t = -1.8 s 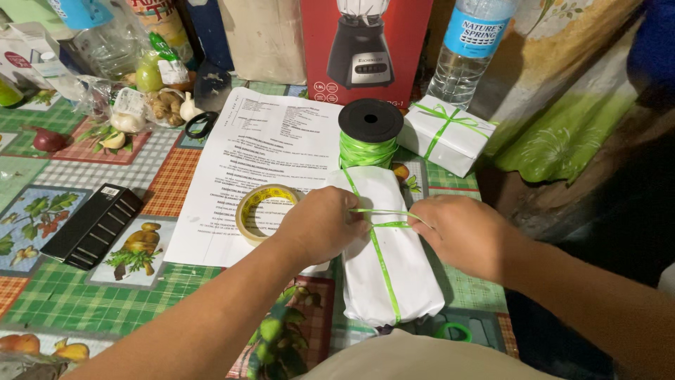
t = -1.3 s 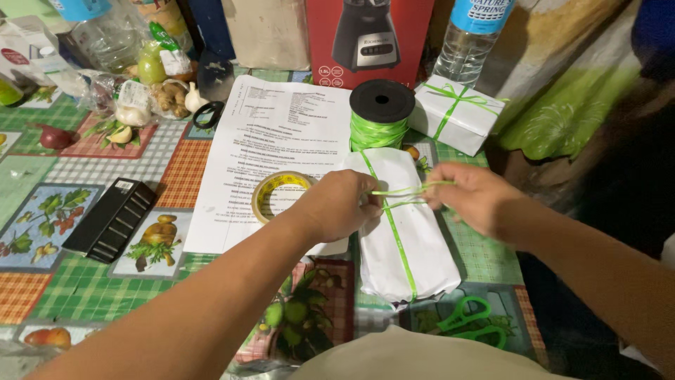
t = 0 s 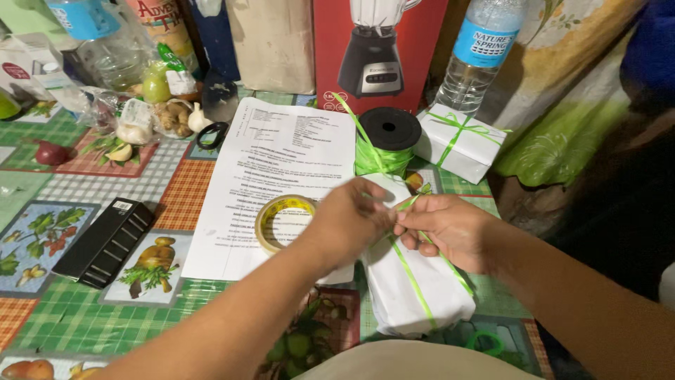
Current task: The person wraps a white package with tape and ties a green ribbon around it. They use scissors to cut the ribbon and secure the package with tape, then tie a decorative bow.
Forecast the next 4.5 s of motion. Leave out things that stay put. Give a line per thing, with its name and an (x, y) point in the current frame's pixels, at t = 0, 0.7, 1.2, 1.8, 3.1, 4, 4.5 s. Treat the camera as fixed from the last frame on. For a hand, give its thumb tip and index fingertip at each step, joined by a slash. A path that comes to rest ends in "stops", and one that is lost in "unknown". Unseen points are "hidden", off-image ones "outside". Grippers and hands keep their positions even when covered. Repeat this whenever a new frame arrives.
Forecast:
left hand: (388, 215)/(375, 196) (387, 227)/(382, 227) (384, 230)/(375, 220) (381, 227)/(381, 226) (386, 226)/(385, 228) (391, 206)/(387, 209) (399, 257)/(374, 244)
right hand: (402, 216)/(393, 221) (401, 232)/(397, 225) (402, 229)/(398, 224) (401, 229)/(397, 224) (397, 236)/(400, 230) (398, 287)/(404, 280) (415, 201)/(400, 190)

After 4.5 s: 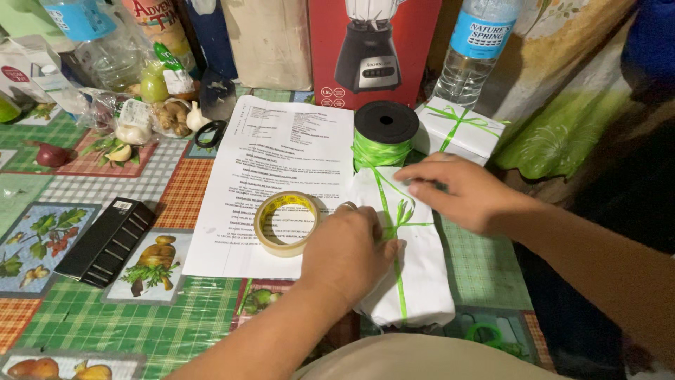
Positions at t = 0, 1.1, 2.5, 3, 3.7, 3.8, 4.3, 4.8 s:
long white wrapped package: (404, 251) (404, 251) (404, 251) (404, 251) (404, 258) (404, 258) (386, 258) (386, 258)
length of green ribbon: (398, 223) (390, 222) (380, 243) (393, 242) (360, 198) (389, 204) (409, 188) (396, 176)
left hand: (399, 249)/(375, 236) (360, 223)/(363, 221) (318, 162)/(320, 196) (321, 128)/(334, 150) (393, 9)/(396, 50) (401, 25)/(399, 64) (484, 127)/(482, 146) (458, 110)/(436, 115)
right hand: (416, 194)/(402, 183) (447, 192)/(451, 195) (441, 242)/(444, 241) (454, 234)/(453, 211) (353, 253)/(369, 235) (362, 251)/(363, 222) (456, 46)/(446, 50) (462, 69)/(454, 93)

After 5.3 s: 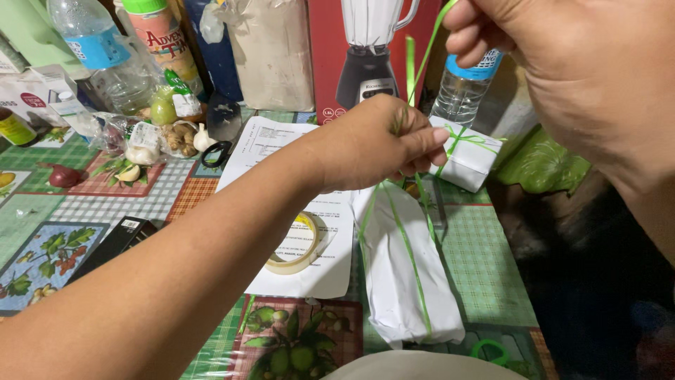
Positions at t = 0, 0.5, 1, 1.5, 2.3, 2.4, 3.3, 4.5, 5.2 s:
long white wrapped package: (407, 266) (394, 272) (394, 272) (394, 272) (394, 272) (394, 272) (392, 270) (385, 279) (383, 278)
length of green ribbon: (395, 198) (388, 209) (393, 226) (373, 217) (375, 240) (374, 245) (378, 241) (374, 252) (364, 249)
left hand: (452, 142)/(431, 168) (378, 221)/(348, 179) (390, 206)/(402, 193) (383, 200)/(365, 180) (339, 200)/(320, 201) (330, 225)/(313, 221) (360, 244)/(350, 226) (362, 261)/(334, 219) (334, 225)/(326, 209)
right hand: outside/(459, 10) (501, 84)/(487, 98) (427, 101)/(422, 111) (399, 150)/(413, 134) (430, 237)/(431, 245) (429, 241)/(428, 249) (386, 256)/(404, 251) (385, 268)/(382, 222) (406, 240)/(405, 244)

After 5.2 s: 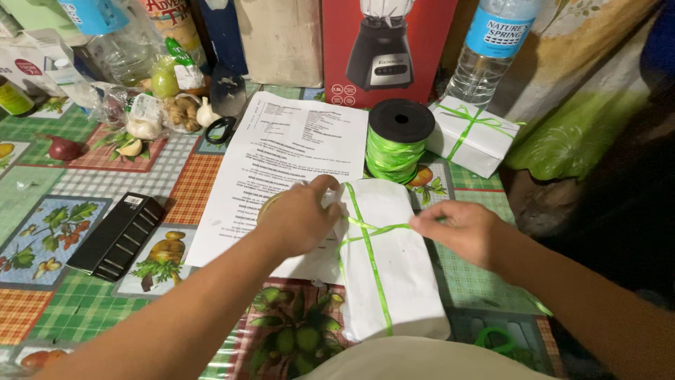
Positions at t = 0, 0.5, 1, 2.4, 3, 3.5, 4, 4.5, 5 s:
long white wrapped package: (388, 262) (379, 265) (379, 265) (389, 268) (388, 261) (388, 262) (415, 245) (434, 219) (450, 221)
length of green ribbon: (369, 232) (368, 236) (366, 239) (382, 240) (383, 234) (389, 232) (399, 213) (417, 209) (474, 208)
left hand: (338, 207)/(330, 191) (361, 202)/(359, 192) (355, 195)/(362, 180) (363, 193)/(333, 197) (360, 189)/(339, 202) (362, 191)/(337, 195) (362, 184)/(341, 181) (356, 196)/(339, 193) (482, 253)/(439, 158)
right hand: (413, 224)/(411, 227) (382, 219)/(377, 208) (379, 223)/(372, 209) (407, 360)/(431, 290) (396, 354)/(416, 283) (396, 352)/(394, 287) (451, 336)/(445, 324) (508, 269)/(518, 271) (513, 234)/(509, 214)

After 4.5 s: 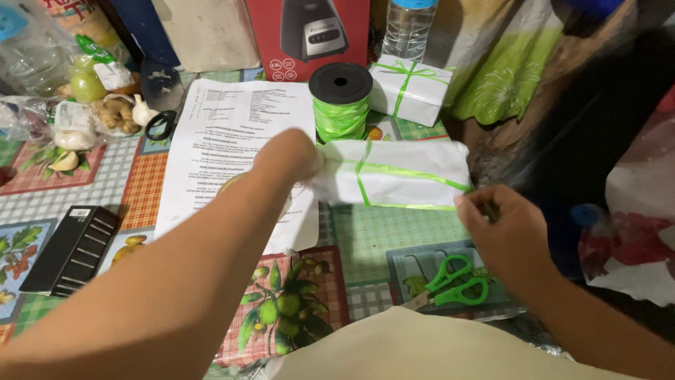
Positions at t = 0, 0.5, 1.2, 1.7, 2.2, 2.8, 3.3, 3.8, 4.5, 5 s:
long white wrapped package: (390, 174) (403, 170) (379, 182) (369, 203) (368, 215) (370, 214) (344, 258) stops
length of green ribbon: (374, 169) (429, 154) (410, 150) (378, 184) (371, 193) (367, 219) (349, 238) (341, 233) (339, 255) (340, 257)
left hand: (316, 167)/(300, 167) (436, 196)/(386, 116) (419, 168)/(365, 134) (403, 184)/(359, 136) (405, 198)/(384, 150) (373, 243)/(390, 135) (338, 260)/(347, 198) (283, 235)/(280, 241) (243, 321)/(263, 227) (257, 309)/(264, 225)
right hand: (461, 207)/(471, 208) (465, 177)/(460, 159) (443, 147)/(435, 146) (433, 127)/(420, 125) (426, 143)/(420, 148) (413, 154)/(393, 157) (417, 203)/(409, 213) (440, 214)/(442, 224) (435, 236)/(441, 246) (446, 257)/(454, 260)

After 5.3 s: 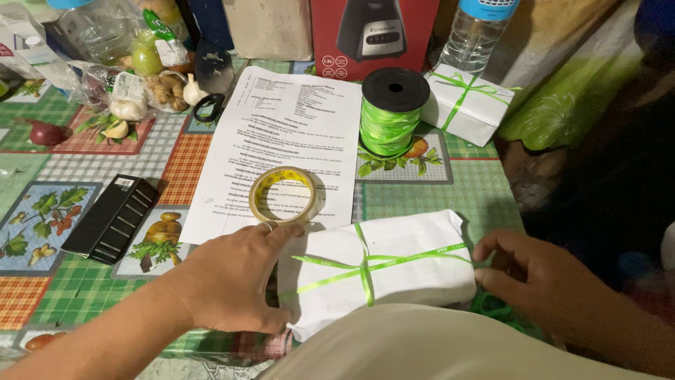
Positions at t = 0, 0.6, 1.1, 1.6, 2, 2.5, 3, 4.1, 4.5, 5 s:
length of green ribbon: (366, 267) (372, 264) (384, 268) (382, 270) (390, 275) (394, 260) (391, 257) (399, 262) (392, 248) (391, 240)
left hand: (283, 324)/(295, 230) (279, 281)/(308, 223) (305, 288)/(310, 235) (362, 240)/(345, 252) (379, 283)/(381, 260) (388, 268)/(377, 255) (396, 275)/(374, 260) (387, 274)/(371, 264) (402, 270)/(378, 260) (392, 251)/(382, 240)
right hand: (479, 281)/(480, 261) (409, 265)/(406, 262) (427, 276)/(426, 271) (425, 287)/(420, 271) (428, 299)/(434, 295) (406, 270)/(422, 266) (413, 251)/(406, 241) (419, 271)/(445, 278) (415, 250)/(420, 242) (418, 248)/(426, 244)

